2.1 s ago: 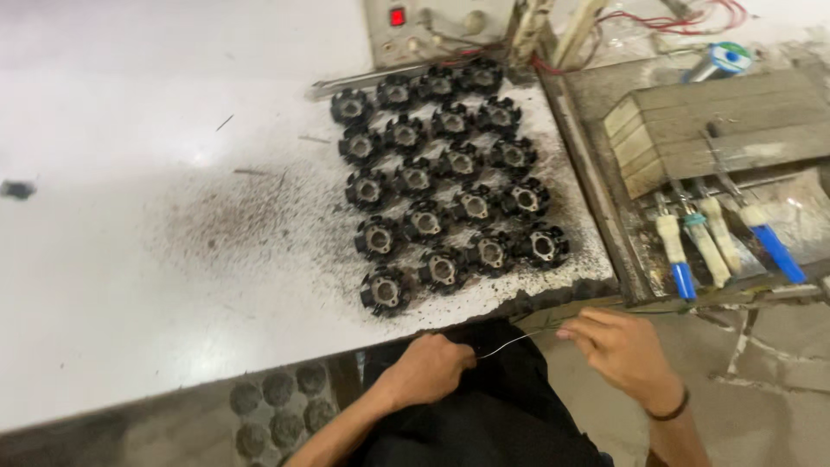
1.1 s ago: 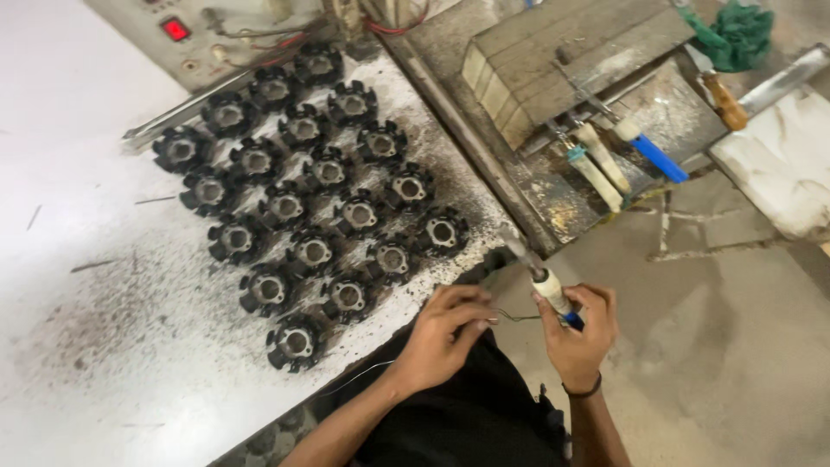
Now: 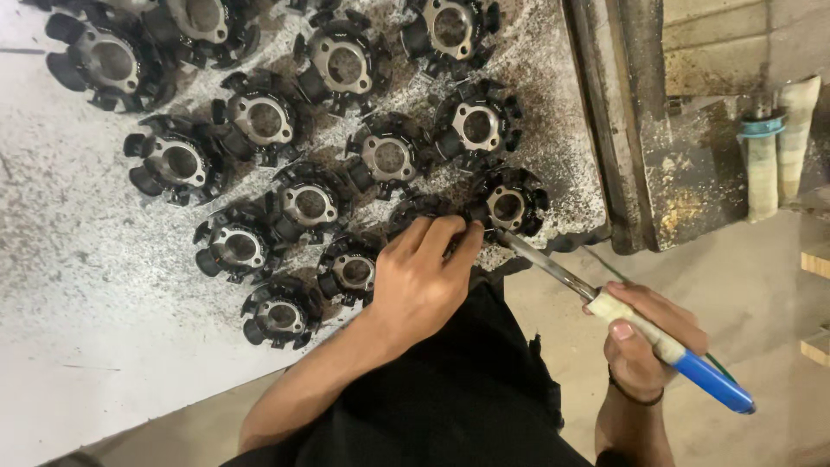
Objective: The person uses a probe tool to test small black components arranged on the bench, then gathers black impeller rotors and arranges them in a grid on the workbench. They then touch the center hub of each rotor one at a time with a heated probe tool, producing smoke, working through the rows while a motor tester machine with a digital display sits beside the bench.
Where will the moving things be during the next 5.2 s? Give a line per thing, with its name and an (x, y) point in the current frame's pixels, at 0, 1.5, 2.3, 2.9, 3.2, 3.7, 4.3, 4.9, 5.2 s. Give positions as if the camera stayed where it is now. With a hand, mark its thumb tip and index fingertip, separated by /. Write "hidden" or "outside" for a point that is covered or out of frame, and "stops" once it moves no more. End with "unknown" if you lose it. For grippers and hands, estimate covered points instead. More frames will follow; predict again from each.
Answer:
soldering iron with blue and cream handle: (625, 320) (618, 212) (664, 182) (585, 90) (569, 60) outside outside outside outside
thin silver solder wire: hidden hidden hidden (320, 257) (333, 251) (277, 174) (317, 182) (289, 98) (304, 112)
left hand: (460, 251)/(479, 225) (440, 181)/(453, 154) (425, 199)/(454, 170) (399, 75)/(418, 58) (417, 73)/(426, 48) outside outside outside outside
right hand: (620, 322)/(620, 288) (630, 216)/(626, 176) (656, 173)/(643, 140) (601, 99)/(587, 69) (567, 74)/(573, 28) outside outside outside outside

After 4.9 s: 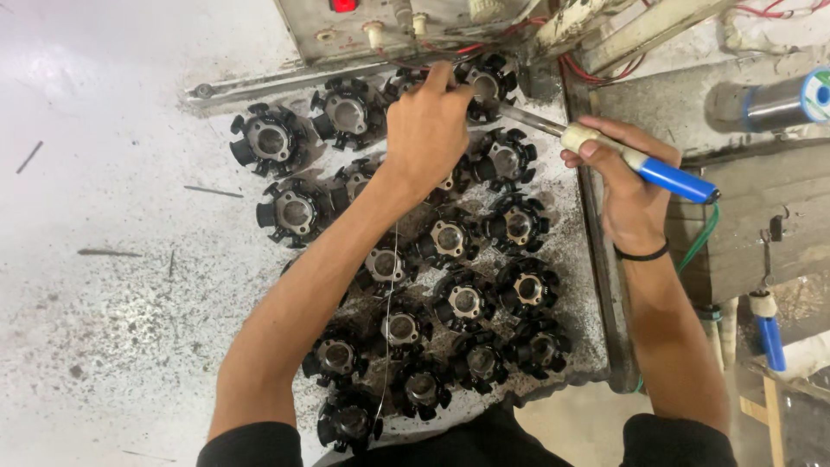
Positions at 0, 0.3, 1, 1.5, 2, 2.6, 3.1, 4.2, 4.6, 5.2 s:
soldering iron with blue and cream handle: (603, 147) (596, 136) (610, 224) (604, 225) (536, 148) (510, 97) (551, 233) (558, 305) (543, 308) (541, 308)
thin silver solder wire: (394, 253) (395, 259) (399, 290) (411, 297) (347, 268) (360, 270) (353, 335) hidden hidden hidden
left hand: (451, 113)/(465, 100) (454, 120)/(466, 108) (455, 178)/(472, 162) (472, 181)/(483, 174) (385, 126)/(395, 110) (402, 115)/(404, 104) (403, 203)/(416, 182) (414, 266)/(428, 249) (416, 273)/(423, 256) (423, 267)/(430, 252)
right hand: (589, 147)/(585, 121) (583, 133)/(578, 109) (600, 223)/(598, 197) (594, 226)/(598, 199) (529, 150)/(523, 126) (497, 102)/(495, 86) (543, 232)/(540, 207) (549, 305)/(547, 279) (528, 307)/(533, 279) (519, 302)/(521, 278)

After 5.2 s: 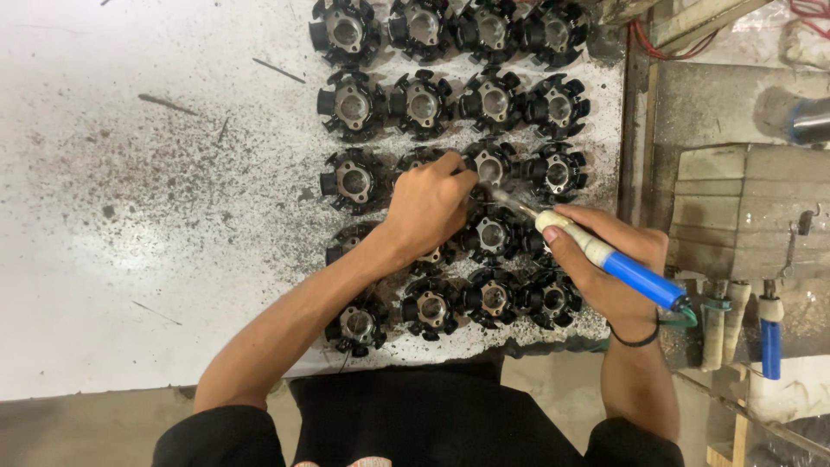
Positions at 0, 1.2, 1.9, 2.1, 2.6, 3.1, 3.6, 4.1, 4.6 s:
soldering iron with blue and cream handle: (571, 235) (569, 326) (567, 404) (573, 404) (569, 396) (525, 407) (508, 428) (542, 347) (526, 331)
thin silver solder wire: hidden hidden (345, 367) (347, 364) (358, 368) (331, 370) (298, 373) (254, 377) (313, 348)
left hand: (455, 198)/(465, 184) (459, 268)/(473, 254) (452, 323)/(467, 305) (453, 326)/(468, 309) (463, 331)/(478, 316) (383, 349)/(404, 323) (402, 359)/(416, 337) (346, 320)/(356, 297) (404, 295)/(409, 267)
right hand: (550, 227)/(558, 204) (551, 317)/(565, 292) (564, 401)/(571, 377) (564, 397)/(569, 373) (558, 393)/(571, 368) (520, 408)/(527, 380) (493, 422)/(500, 391) (549, 358)/(539, 330) (520, 329)/(525, 303)

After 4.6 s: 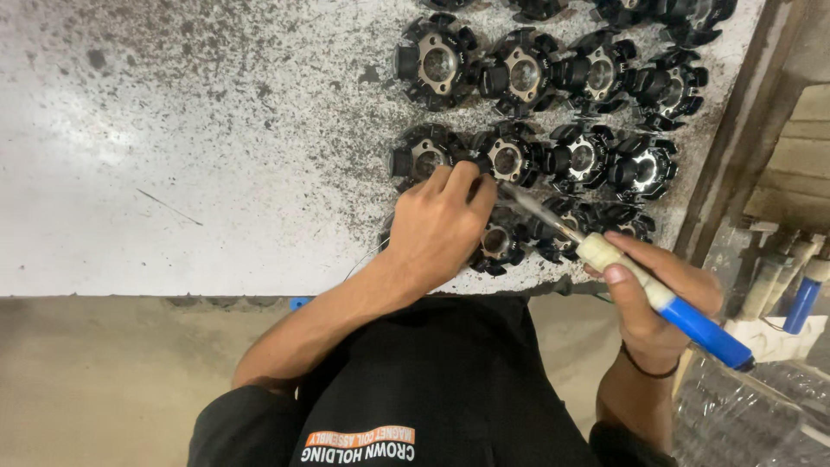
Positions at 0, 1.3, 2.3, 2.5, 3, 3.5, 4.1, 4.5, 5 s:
soldering iron with blue and cream handle: (617, 266) (643, 178) (677, 83) (677, 65) (688, 1) outside outside outside outside
thin silver solder wire: (361, 262) hidden (334, 224) (331, 252) (352, 228) (339, 187) (367, 144) (372, 144) (383, 143)
left hand: (470, 214)/(483, 180) (472, 115)/(482, 99) outside outside (506, 0)/outside outside outside outside outside
right hand: (612, 264)/(618, 235) (646, 177)/(645, 158) (688, 87)/(680, 52) (684, 64)/(680, 32) outside outside outside outside outside

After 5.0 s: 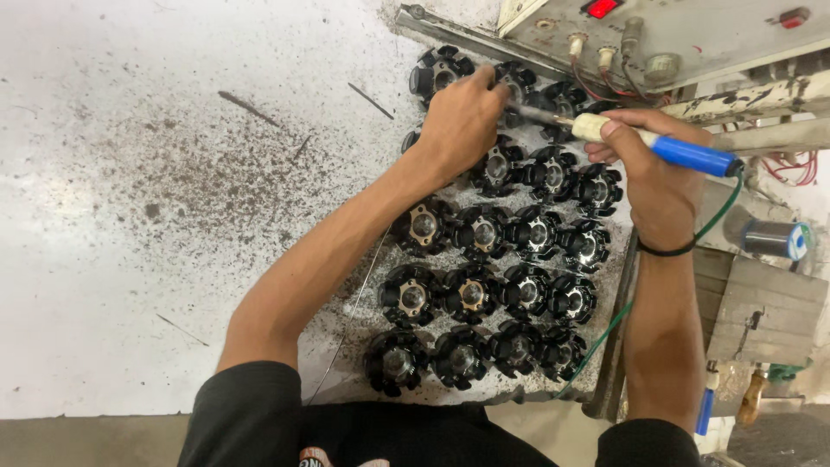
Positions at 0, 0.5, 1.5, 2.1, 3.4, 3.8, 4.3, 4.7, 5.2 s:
soldering iron with blue and cream handle: (607, 131) (553, 144) (539, 125) (560, 143) (573, 176) (566, 157) (563, 144) stops
thin silver solder wire: (368, 272) (318, 295) (325, 289) (308, 257) (312, 264) (297, 299) (298, 308) stops
left hand: (487, 110)/(504, 92) (406, 99)/(416, 81) (419, 99)/(424, 87) (408, 68)/(406, 68) (400, 118)/(408, 113) (394, 144)/(403, 130) (399, 148)/(405, 131) stops
right hand: (614, 129)/(610, 118) (556, 150)/(554, 129) (541, 121)/(536, 107) (572, 137)/(561, 124) (581, 172)/(579, 155) (566, 156)/(571, 136) stops

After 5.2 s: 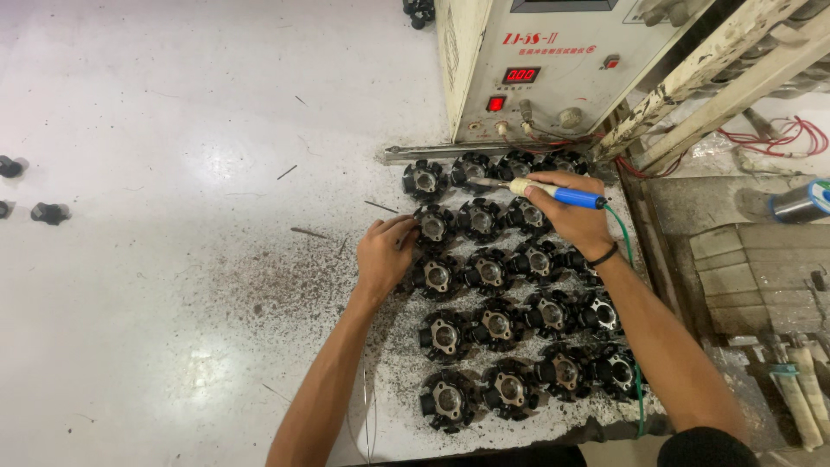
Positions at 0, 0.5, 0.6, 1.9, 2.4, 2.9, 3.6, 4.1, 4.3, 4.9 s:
soldering iron with blue and cream handle: (529, 189) (514, 251) (509, 250) (493, 233) (548, 199) (540, 196) (529, 313) (525, 319) (513, 314) (542, 368)
thin silver solder wire: (364, 376) (365, 384) (367, 397) (370, 399) (388, 335) (402, 330) (363, 410) (363, 431) (367, 436) hidden
left hand: (414, 232)/(416, 221) (405, 235)/(413, 221) (400, 239)/(411, 225) (421, 239)/(421, 229) (445, 175)/(463, 158) (456, 193)/(462, 187) (410, 290)/(421, 275) (413, 306)/(424, 287) (423, 304)/(430, 291) (411, 361)/(424, 346)
right hand: (528, 191)/(528, 177) (514, 247)/(512, 233) (509, 253)/(506, 238) (495, 224)/(493, 222) (552, 200)/(548, 187) (537, 200)/(535, 184) (535, 315)/(531, 296) (527, 318)/(523, 301) (511, 309)/(511, 294) (547, 369)/(544, 346)

